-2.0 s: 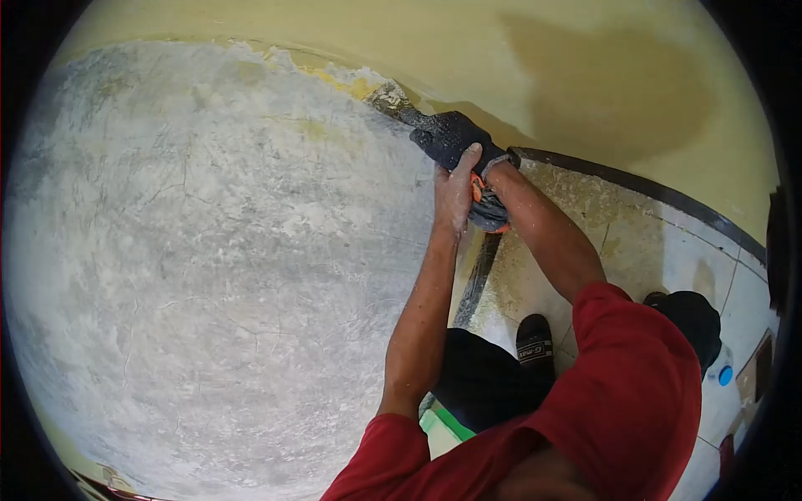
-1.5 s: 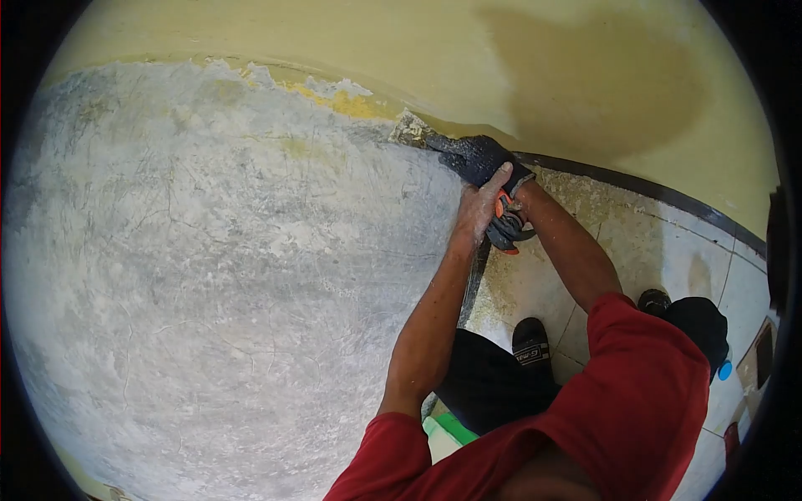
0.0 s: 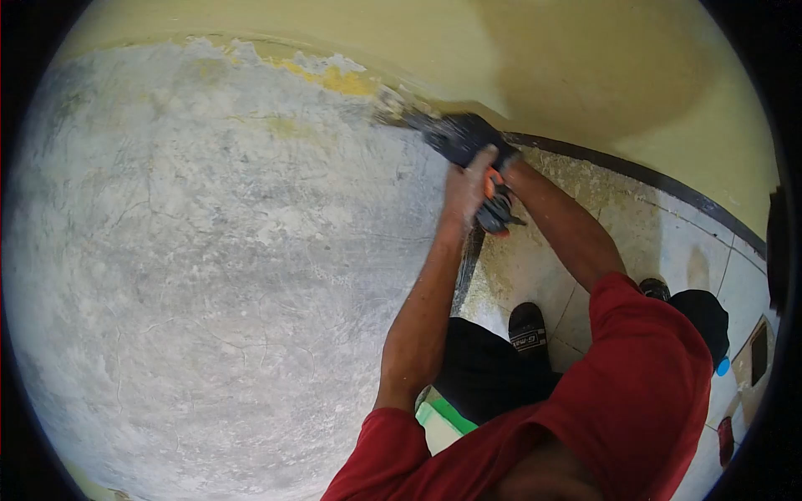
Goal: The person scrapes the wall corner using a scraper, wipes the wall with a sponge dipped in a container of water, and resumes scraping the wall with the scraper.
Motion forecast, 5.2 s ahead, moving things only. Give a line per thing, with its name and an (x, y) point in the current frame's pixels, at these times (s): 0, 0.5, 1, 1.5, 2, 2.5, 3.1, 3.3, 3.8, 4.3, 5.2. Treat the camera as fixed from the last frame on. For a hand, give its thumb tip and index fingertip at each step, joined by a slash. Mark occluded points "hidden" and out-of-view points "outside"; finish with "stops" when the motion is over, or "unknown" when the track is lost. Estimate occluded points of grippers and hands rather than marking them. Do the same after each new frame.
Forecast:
metal paint scraper: (412, 116) (418, 126) (419, 132) (411, 124) (416, 116) (422, 121) (418, 132) (418, 125) (418, 131) (421, 128) (414, 130)
gray and orange work glove: (495, 205) (508, 223) (487, 252) (466, 248) (467, 241) (473, 251) (472, 259) (471, 259) (478, 268) (481, 265) (481, 274)
left hand: (493, 149)/(490, 152) (494, 159)/(484, 159) (494, 176)/(484, 181) (456, 177)/(445, 189) (447, 172)/(448, 183) (458, 170)/(469, 187) (449, 177)/(469, 194) (446, 177)/(462, 196) (479, 190)/(453, 212) (487, 188)/(459, 191) (498, 204)/(450, 204)
right hand: (438, 143)/(425, 122) (432, 147)/(421, 129) (427, 168)/(418, 145) (409, 154)/(401, 135) (411, 147)/(411, 140) (417, 146)/(418, 135) (412, 163)/(416, 147) (413, 163)/(416, 149) (414, 158)/(416, 148) (417, 150)/(419, 144) (421, 157)/(422, 159)

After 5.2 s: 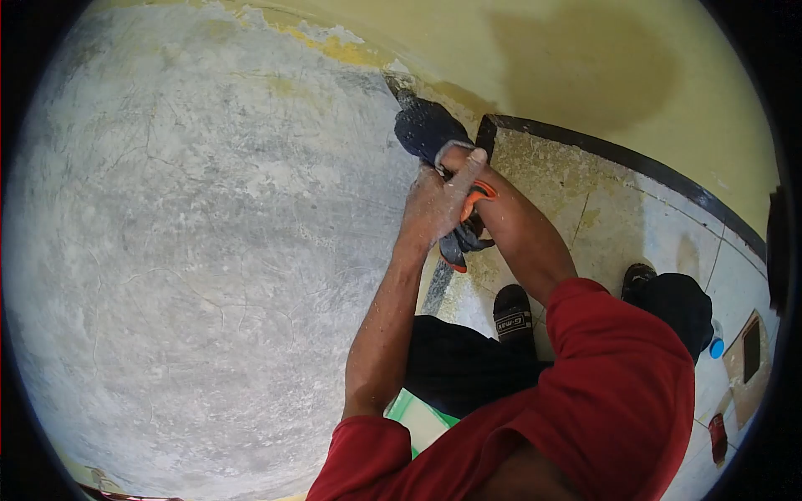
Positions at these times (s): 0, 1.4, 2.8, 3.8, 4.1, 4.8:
gray and orange work glove: (465, 230) (413, 169) (437, 160) (461, 152) (457, 154) (445, 162)
left hand: (482, 154)/(436, 166) (413, 120)/(421, 127) (421, 99)/(439, 103) (429, 88)/(446, 97) (424, 92)/(443, 103) (429, 96)/(444, 104)
right hand: (411, 120)/(412, 125) (414, 138)/(414, 125) (429, 127)/(413, 112) (416, 127)/(404, 108) (424, 129)/(407, 111) (434, 124)/(428, 115)

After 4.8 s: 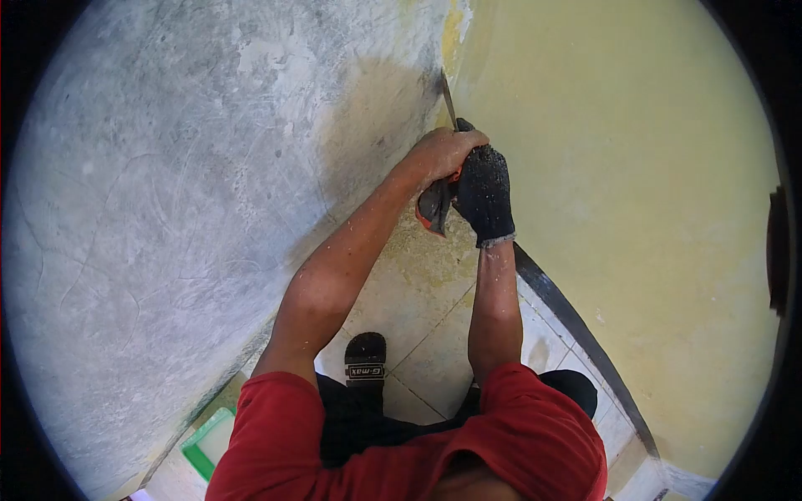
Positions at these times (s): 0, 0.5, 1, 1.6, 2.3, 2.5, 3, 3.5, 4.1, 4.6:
metal paint scraper: (452, 118) (444, 115) (436, 124) (447, 113) (440, 121) (451, 113) (450, 104) (448, 106) stops
gray and orange work glove: (435, 203) (432, 202) (420, 216) (427, 203) (431, 218) (440, 202) (445, 205) (451, 207) (439, 210) (446, 211)
left hand: (483, 143)/(474, 155) (469, 147)/(465, 153) (459, 159)/(448, 168) (459, 144)/(459, 152) (458, 156)/(460, 149) (472, 150)/(471, 148) (477, 130)/(466, 145) (479, 139)/(473, 135) (476, 131)/(464, 148) (478, 148)/(470, 148)
right hand: (458, 165)/(459, 153) (449, 165)/(450, 160) (436, 173)/(437, 153) (441, 162)/(439, 141) (445, 164)/(445, 151) (450, 164)/(451, 157) (452, 160)/(452, 127) (461, 159)/(458, 133) (449, 158)/(447, 128) (453, 160)/(451, 141)

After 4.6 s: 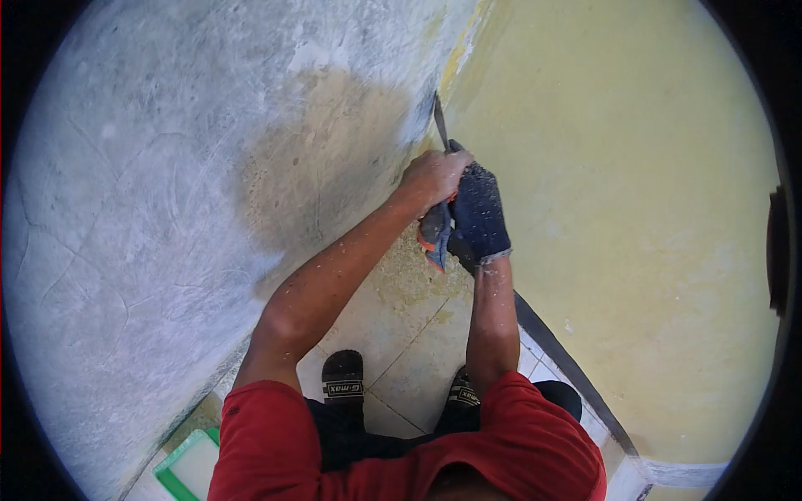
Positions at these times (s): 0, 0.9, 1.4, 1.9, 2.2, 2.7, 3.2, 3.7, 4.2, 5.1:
metal paint scraper: (444, 138) (462, 130) (479, 146) (481, 149) (455, 146) (451, 142) (452, 135) (444, 149) (426, 145) (418, 143)
gray and orange work glove: (435, 229) (431, 220) (445, 233) (462, 235) (424, 228) (440, 209) (450, 209) (463, 236) (432, 230) (437, 233)
left hand: (468, 173)/(458, 173) (479, 152)/(476, 174) (486, 159)/(485, 175) (495, 162)/(499, 178) (465, 159)/(453, 181) (455, 152)/(441, 159) (467, 146)/(447, 154) (499, 189)/(454, 175) (462, 174)/(430, 169) (445, 179)/(437, 170)
right hand: (447, 182)/(446, 165) (443, 187)/(448, 177) (447, 192)/(450, 185) (446, 202)/(450, 193) (441, 195)/(444, 182) (459, 178)/(456, 169) (455, 191)/(453, 170) (442, 188)/(434, 184) (431, 186)/(429, 184) (417, 183)/(411, 179)

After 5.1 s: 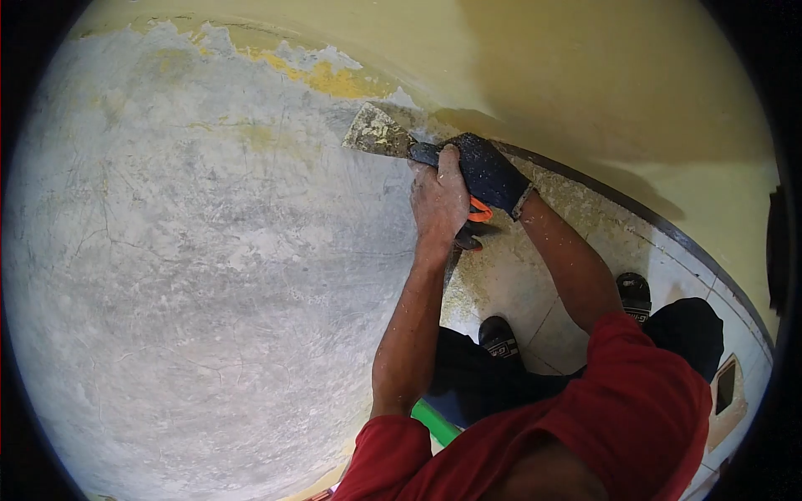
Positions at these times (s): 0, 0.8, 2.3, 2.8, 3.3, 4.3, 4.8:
metal paint scraper: (405, 145) (405, 147) (404, 145) (402, 138) (414, 146) (395, 132) (413, 139)
left hand: (446, 166)/(441, 155) (433, 152)/(425, 159) (451, 171)/(447, 154) (450, 152)/(439, 148) (457, 163)/(449, 156) (431, 146)/(431, 146) (449, 152)/(442, 145)

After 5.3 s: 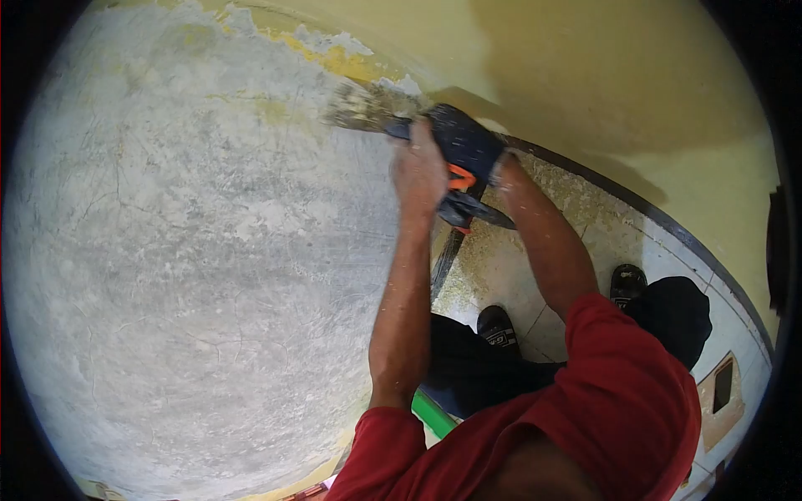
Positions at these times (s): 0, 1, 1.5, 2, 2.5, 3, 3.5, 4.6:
metal paint scraper: (385, 121) (415, 131) (360, 107) (374, 118) (369, 120) (367, 120) (373, 121) (361, 105)
gray and orange work glove: (461, 200) (475, 208) (438, 198) (442, 207) (432, 202) (429, 205) (439, 203) (433, 189)
left hand: (416, 127)/(418, 131) (455, 137)/(439, 149) (404, 111)/(404, 128) (410, 130)/(407, 124) (399, 124)/(401, 143) (409, 130)/(404, 132) (411, 130)/(403, 128) (405, 105)/(395, 125)
right hand: (428, 157)/(432, 146) (438, 150)/(441, 143) (405, 140)/(401, 136) (415, 155)/(417, 146) (409, 156)/(409, 151) (414, 163)/(411, 154) (406, 154)/(404, 146) (388, 108)/(385, 115)

